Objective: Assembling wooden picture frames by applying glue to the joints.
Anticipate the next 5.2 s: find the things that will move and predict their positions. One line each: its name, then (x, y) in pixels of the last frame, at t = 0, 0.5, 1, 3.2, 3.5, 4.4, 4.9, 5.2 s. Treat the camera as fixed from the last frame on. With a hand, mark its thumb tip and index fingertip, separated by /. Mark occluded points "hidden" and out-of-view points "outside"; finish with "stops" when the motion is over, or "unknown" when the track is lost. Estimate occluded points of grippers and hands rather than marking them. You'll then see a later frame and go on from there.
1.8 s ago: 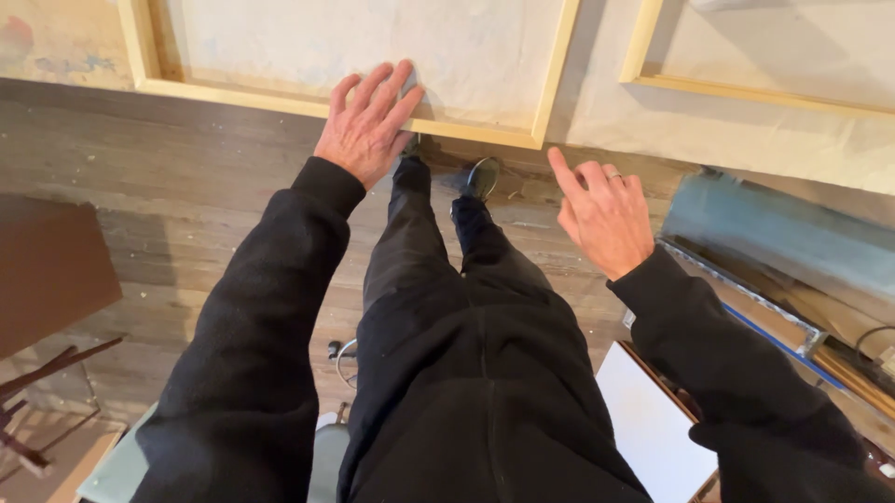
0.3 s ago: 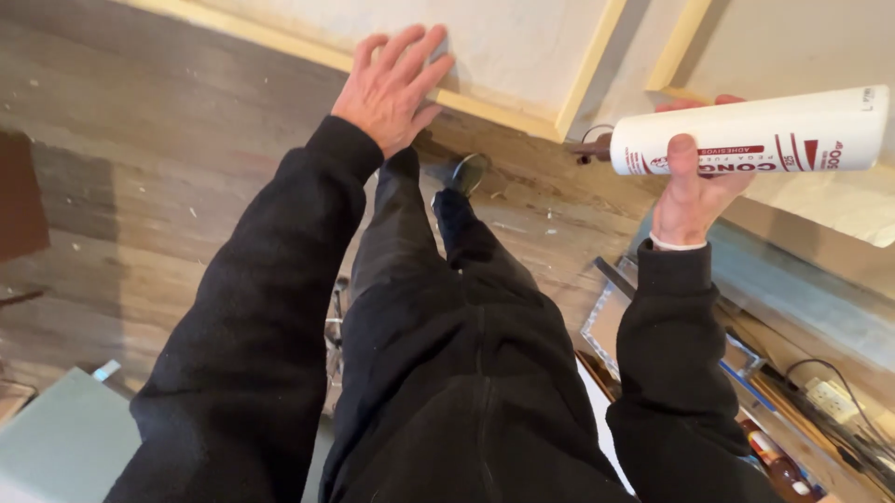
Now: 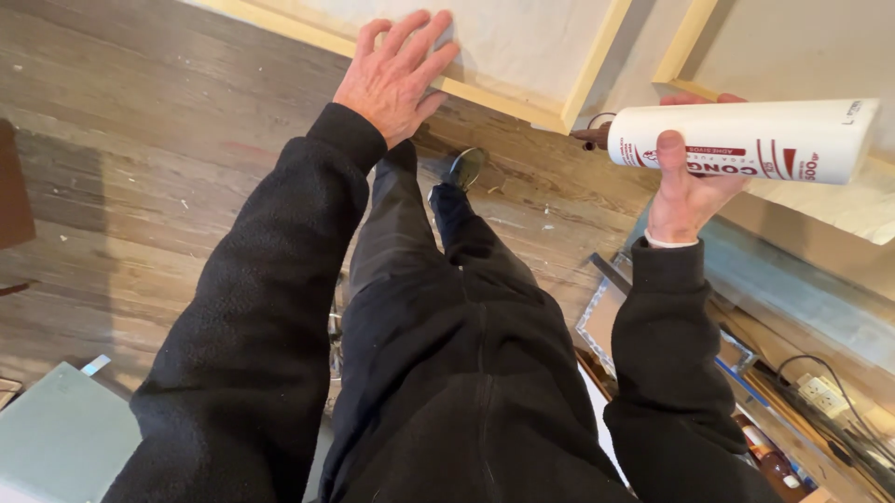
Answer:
white glue bottle with brown nozzle: (734, 140) (733, 133) (733, 133) hidden outside stops
left hand: (437, 91)/(452, 41) (436, 91)/(452, 40) (438, 88)/(454, 36) (448, 86)/(466, 34) (448, 84)/(464, 32) (444, 75)/(460, 25) stops

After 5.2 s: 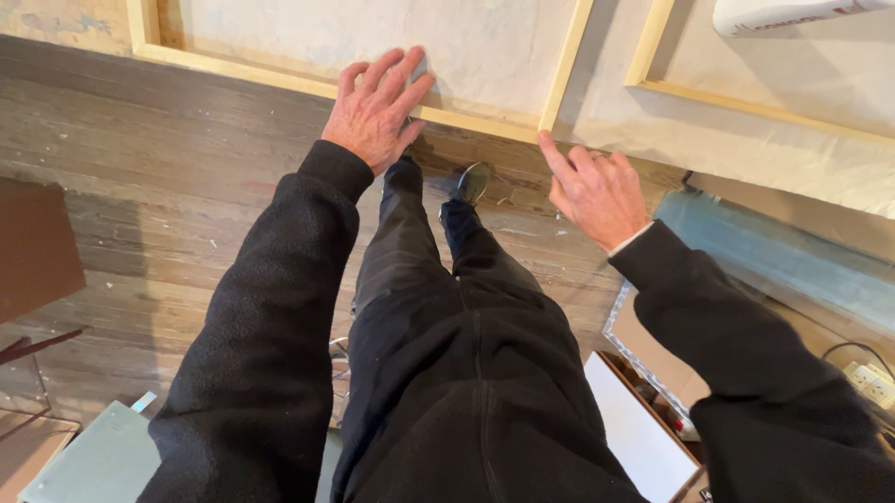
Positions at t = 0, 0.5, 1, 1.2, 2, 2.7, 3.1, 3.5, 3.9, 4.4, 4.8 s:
light wooden picture frame: (357, 36) (357, 36) (357, 36) (357, 36) outside outside outside (298, 22) (320, 57) (335, 66) (335, 66)
white glue bottle with brown nozzle: (797, 11) (797, 11) (797, 11) (797, 11) (797, 11) (797, 11) (787, 36) (842, 144) (772, 150) (728, 120) (726, 113)
left hand: (416, 120)/(427, 75) (418, 122)/(425, 76) (416, 123)/(426, 77) (417, 124)/(426, 76) outside (271, 163)/(273, 133) (216, 122)/(231, 109) (223, 102)/(233, 95) (244, 103)/(256, 98) (409, 133)/(404, 79) (415, 133)/(411, 82)
right hand: (558, 166)/(550, 128) (558, 171)/(550, 133) (555, 168)/(546, 134) (563, 182)/(557, 154) (563, 270)/(568, 245) (722, 65)/(665, 51) (780, 35)/outside (822, 139)/(787, 72) (732, 146)/(769, 95) (681, 113)/(757, 79) (654, 114)/(727, 73)

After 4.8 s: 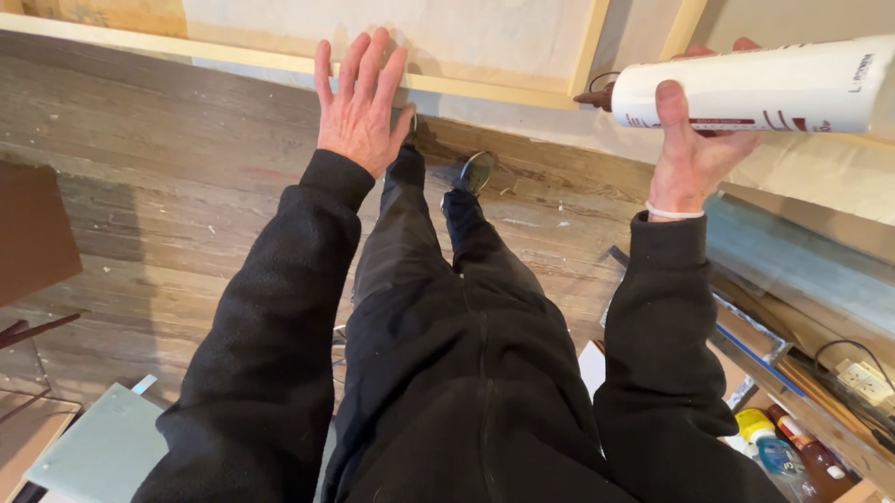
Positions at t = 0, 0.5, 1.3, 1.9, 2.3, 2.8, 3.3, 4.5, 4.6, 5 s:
white glue bottle with brown nozzle: (748, 89) (736, 92) (732, 89) (779, 110) (858, 6) (836, 6) (828, 7) stops
right hand: (664, 93)/(748, 50) (651, 93)/(735, 51) (646, 96)/(729, 51) (688, 113)/(785, 64) (807, 70)/outside outside (581, 133)/(575, 84) (588, 152)/(588, 118) (591, 152)/(595, 110) (547, 151)/(574, 95)

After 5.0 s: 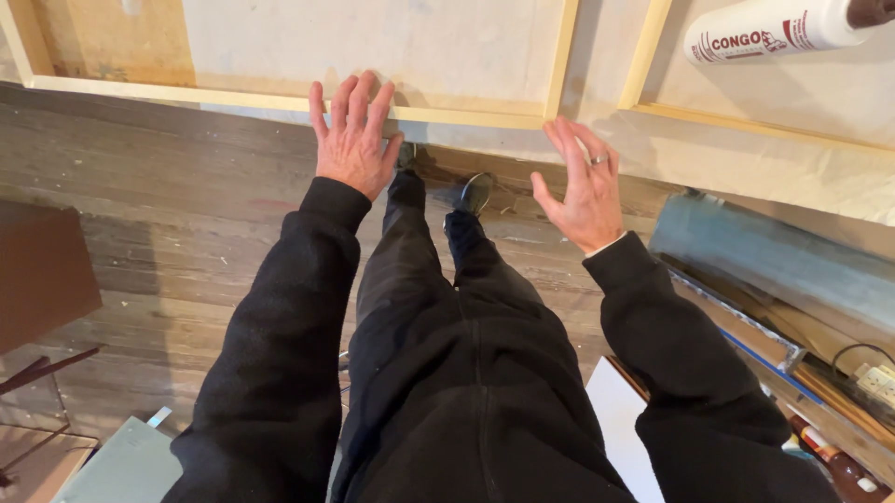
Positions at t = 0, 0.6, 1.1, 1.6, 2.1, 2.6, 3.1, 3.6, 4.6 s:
light wooden picture frame: (294, 42) (294, 42) (294, 42) (294, 42) (294, 42) outside (276, 25) (285, 22) (285, 22)
left hand: (396, 136)/(389, 85) (399, 136)/(392, 84) (396, 139)/(390, 87) (398, 140)/(393, 88) (412, 138)/(416, 90) (468, 125)/(475, 96) stops
right hand: (537, 173)/(555, 120) (547, 173)/(561, 112) (558, 177)/(585, 108) (585, 179)/(573, 134) (594, 175)/(579, 136) (587, 182)/(576, 148) (548, 155)/(540, 110) (550, 150)/(546, 103) (554, 159)/(540, 110)

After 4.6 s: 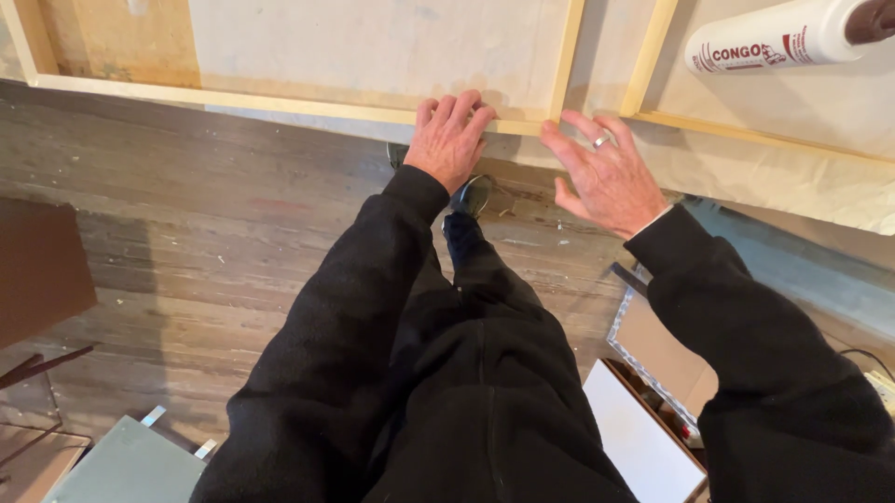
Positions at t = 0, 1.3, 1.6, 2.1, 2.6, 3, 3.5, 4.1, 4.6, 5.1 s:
light wooden picture frame: (296, 39) outside outside outside outside outside (81, 494) outside (51, 492) (159, 381)
left hand: (477, 135)/(486, 114) (532, 89)/(507, 50) (464, 174)/(472, 133) (495, 140)/(496, 108) unknown
right hand: (560, 173)/(547, 126) (565, 270)/(583, 236) (585, 247)/(605, 211) (699, 265)/(702, 178) (630, 278)/(639, 181) (507, 452)/(435, 408) outside outside outside (272, 440)/outside

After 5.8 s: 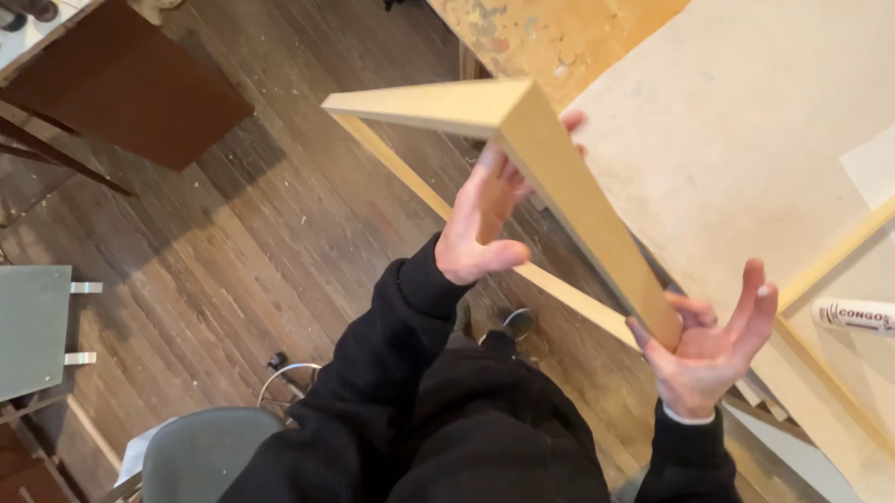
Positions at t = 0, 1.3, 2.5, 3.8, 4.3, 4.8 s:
light wooden picture frame: (503, 203) (411, 161) (440, 190) (434, 181) (438, 172) (450, 170)
left hand: (530, 260)/(532, 108) (610, 266)/(637, 270) (627, 263)/(647, 240) (646, 284)/(660, 259) (634, 291)/(675, 267) (652, 310)/(674, 266)
right hand: (633, 335)/(769, 290) (528, 239)/(613, 141) (605, 322)/(729, 282) (680, 416)/(789, 308) (692, 431)/(793, 338) (722, 412)/(729, 273)

